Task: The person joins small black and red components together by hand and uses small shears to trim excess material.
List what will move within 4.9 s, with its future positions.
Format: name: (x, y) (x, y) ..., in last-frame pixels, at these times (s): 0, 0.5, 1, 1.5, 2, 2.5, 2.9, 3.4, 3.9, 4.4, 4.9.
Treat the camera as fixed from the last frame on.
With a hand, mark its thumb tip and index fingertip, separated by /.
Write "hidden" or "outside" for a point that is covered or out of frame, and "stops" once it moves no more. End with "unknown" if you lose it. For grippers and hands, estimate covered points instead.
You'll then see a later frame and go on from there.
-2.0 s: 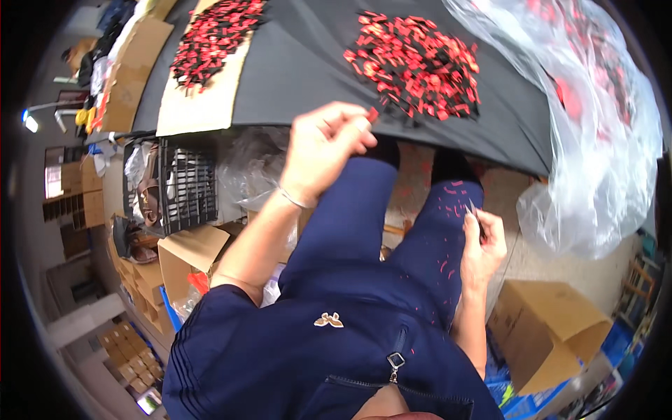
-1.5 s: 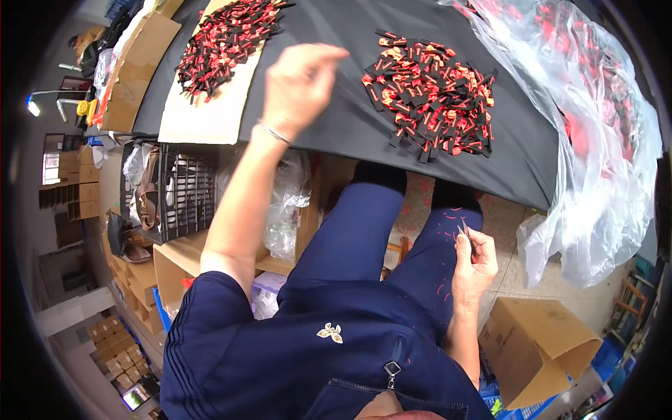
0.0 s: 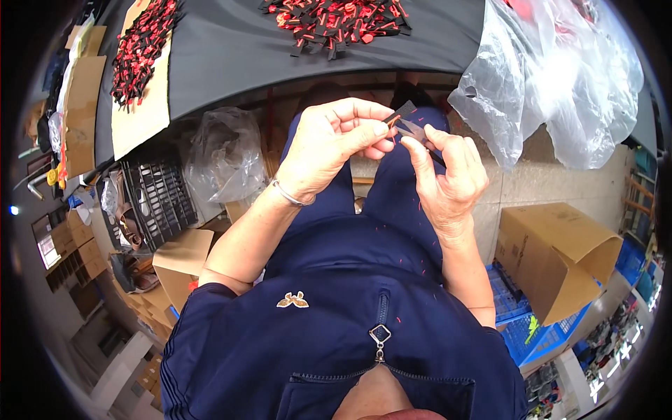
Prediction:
small thread shears: (422, 139) (421, 138) (432, 129) (434, 143) (427, 156) (431, 147) (437, 134) (423, 131) (434, 118) (434, 114) (437, 132)
small black and red tab: (397, 117) (400, 127) (404, 136) (400, 141) (397, 145) (392, 135) hidden hidden hidden hidden hidden
small black and red tab: hidden hidden hidden hidden hidden hidden hidden outside outside (394, 89) (412, 117)
right hand: (410, 141)/(430, 132) (408, 139)/(426, 131) (412, 131)/(426, 117) (413, 142)/(427, 127) (413, 159)/(431, 152) (418, 152)/(431, 143) (429, 139)/(436, 131) (416, 131)/(421, 124) (422, 123)/(431, 115) (414, 116)/(438, 97) (423, 131)/(443, 118)

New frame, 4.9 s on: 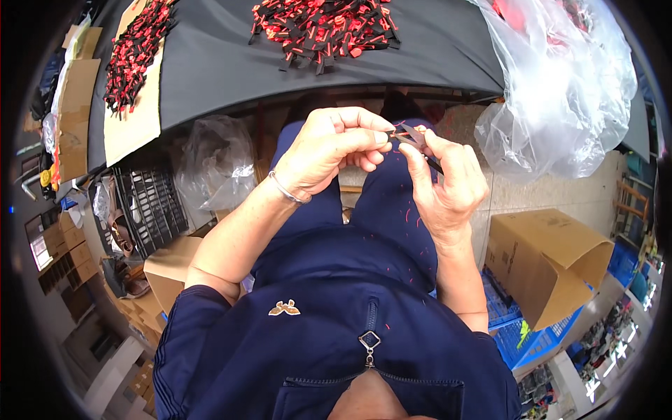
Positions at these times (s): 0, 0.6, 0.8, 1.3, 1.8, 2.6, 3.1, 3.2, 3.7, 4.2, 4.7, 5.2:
small thread shears: (423, 147) (432, 150) (419, 154) (425, 136) (416, 144) (409, 157) (420, 146) (417, 144) (417, 140) (397, 141) (409, 143) (409, 125)
small black and red tab: (399, 132) (393, 132) (396, 135) (396, 143) (389, 150) (393, 143) hidden hidden hidden hidden hidden hidden
small black and red tab: hidden hidden hidden hidden hidden hidden (255, 28) (255, 28) (251, 30) (365, 110) (387, 127) (390, 149)
left hand: (382, 135)/(389, 130) (373, 135)/(381, 133) (379, 140)/(387, 137) (379, 149)/(386, 143) (376, 155)/(379, 155) (377, 148)/(381, 151) (179, 55)/(191, 40) (224, 45)/(219, 35) (241, 45)/(244, 44) (341, 113)/(344, 117) (370, 127)/(371, 133) (368, 151)/(373, 147)
right hand: (410, 146)/(430, 133) (416, 151)/(427, 142) (405, 153)/(418, 146) (413, 144)/(420, 134) (398, 143)/(407, 127) (399, 157)/(413, 153) (409, 148)/(418, 140) (407, 147)/(415, 139) (407, 143)/(415, 135) (376, 145)/(395, 127) (392, 147)/(407, 141) (403, 136)/(402, 134)

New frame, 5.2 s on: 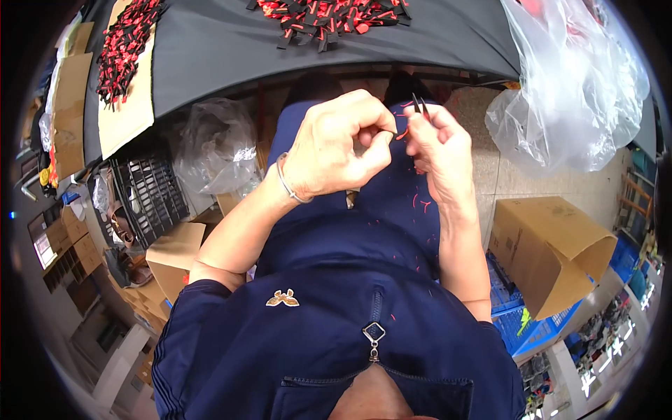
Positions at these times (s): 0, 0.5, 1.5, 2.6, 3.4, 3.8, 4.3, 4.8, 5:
small thread shears: (421, 108) (432, 138) (422, 148) (416, 146) (412, 126) (419, 114) (419, 112) (432, 121) (425, 112)
small black and red tab: (400, 134) (399, 135) (403, 138) (398, 137) (385, 139) (158, 20) hidden hidden hidden
small black and red tab: hidden hidden hidden hidden hidden hidden outside (271, 8) (350, 64)
left hand: (377, 136)/(382, 131) (384, 143)/(388, 138) (387, 140)/(389, 143) (379, 136)/(388, 140) (373, 145)/(375, 145) (171, 50)/(181, 37) outside (262, 1)/outside (325, 73)/(334, 68)
right hand: (414, 120)/(413, 117) (411, 134)/(421, 122) (409, 150)/(428, 142) (408, 147)/(423, 144) (390, 131)/(403, 109) (401, 122)/(410, 102) (405, 118)/(409, 109) (414, 119)/(418, 110) (402, 115)/(412, 101)

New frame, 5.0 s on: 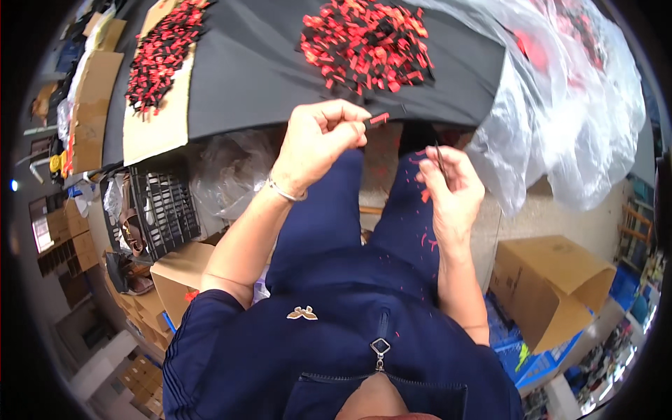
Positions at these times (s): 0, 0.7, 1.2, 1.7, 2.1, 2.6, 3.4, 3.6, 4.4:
small thread shears: (441, 164) (444, 192) (439, 190) (430, 191) (443, 191) (442, 191) (435, 191) (432, 194) (436, 186)
small black and red tab: (381, 118) (414, 176) (414, 175) (420, 181) (421, 182) (422, 187) (408, 183) (408, 185) hidden
left hand: (360, 124)/(367, 120) (406, 175)/(407, 174) (407, 172)/(408, 173) (412, 180)/(414, 182) (414, 181)/(414, 183) (416, 196)/(417, 186) (399, 188)/(405, 184) (399, 189)/(406, 184) (367, 169)/(374, 160)
right hand: (421, 166)/(430, 153) (431, 192)/(451, 181) (426, 191)/(445, 185) (428, 196)/(431, 186) (433, 193)/(442, 187) (425, 192)/(425, 200) (423, 194)/(435, 186) (422, 195)/(436, 190) (431, 188)/(436, 186)

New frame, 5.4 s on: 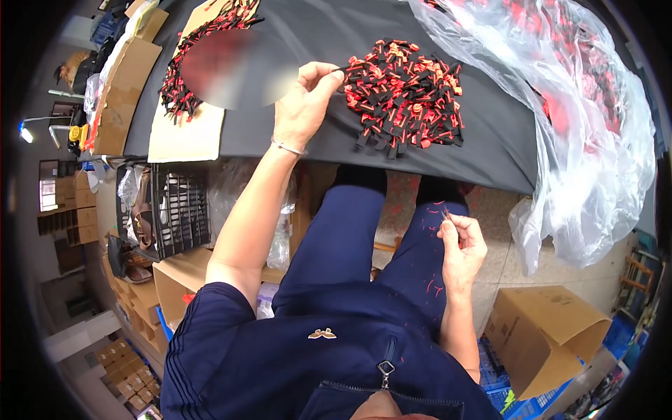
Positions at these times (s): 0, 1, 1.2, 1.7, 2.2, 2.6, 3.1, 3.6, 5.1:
small thread shears: (449, 222) (457, 234) (454, 234) (460, 238) (447, 232) (449, 218) (449, 234) (438, 242) (454, 217)
small black and red tab: (345, 68) (435, 218) (436, 218) (432, 214) (431, 217) (432, 231) (426, 234) (431, 226) hidden
left hand: (342, 73)/(344, 71) (424, 221)/(426, 220) (424, 220)/(426, 221) (417, 213)/(418, 216) (422, 218)/(424, 221) (419, 229)/(422, 227) (412, 234)/(417, 233) (410, 229)/(416, 230) (335, 85)/(332, 74)
right hand: (444, 223)/(449, 219) (445, 232)/(466, 228) (442, 232)/(461, 227) (446, 236)/(456, 231) (440, 232)/(452, 228) (443, 228)/(444, 219) (432, 230)/(448, 214) (428, 245)/(444, 238) (447, 219)/(453, 213)

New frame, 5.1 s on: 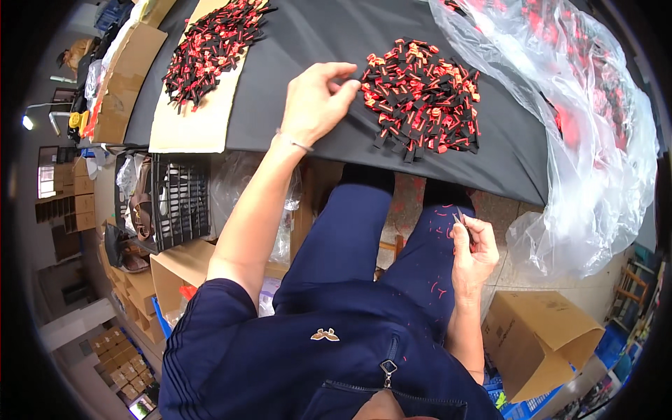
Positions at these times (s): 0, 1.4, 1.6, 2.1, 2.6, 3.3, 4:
small thread shears: (463, 225) (470, 240) (470, 241) (468, 240) (480, 238) (470, 237) (457, 241)
small black and red tab: hidden (457, 226) (458, 225) (456, 226) (444, 221) (443, 227) (436, 239)
left hand: (350, 83)/(348, 71) (445, 224)/(443, 226) (444, 224)/(444, 226) (445, 224)/(445, 228) (428, 222)/(433, 225) (431, 226)/(433, 229) (425, 242)/(426, 238)
right hand: (456, 226)/(462, 220) (457, 238)/(479, 234) (457, 239)/(479, 235) (456, 237)/(477, 233) (469, 244)/(479, 234) (458, 237)/(466, 235) (443, 238)/(458, 222)

